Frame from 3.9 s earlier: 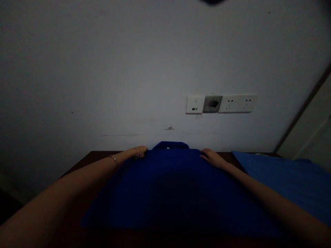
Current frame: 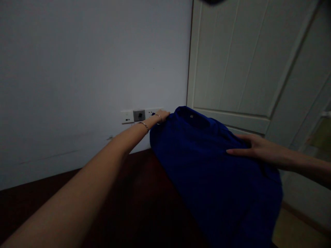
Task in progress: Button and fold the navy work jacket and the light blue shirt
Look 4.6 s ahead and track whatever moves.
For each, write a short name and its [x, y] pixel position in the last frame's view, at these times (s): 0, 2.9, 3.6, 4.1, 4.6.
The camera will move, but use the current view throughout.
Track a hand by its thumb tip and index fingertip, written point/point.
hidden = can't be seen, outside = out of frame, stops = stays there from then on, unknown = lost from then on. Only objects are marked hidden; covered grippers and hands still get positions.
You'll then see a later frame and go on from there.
navy work jacket: [217, 176] hidden [204, 185] [204, 184] [207, 186]

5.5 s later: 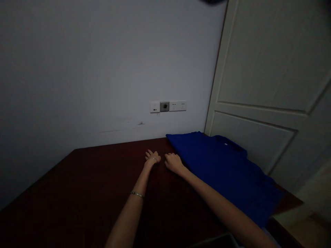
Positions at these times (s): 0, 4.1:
left hand: [159, 158]/[156, 154] [135, 229]/[165, 220]
right hand: [166, 160]/[166, 159] outside

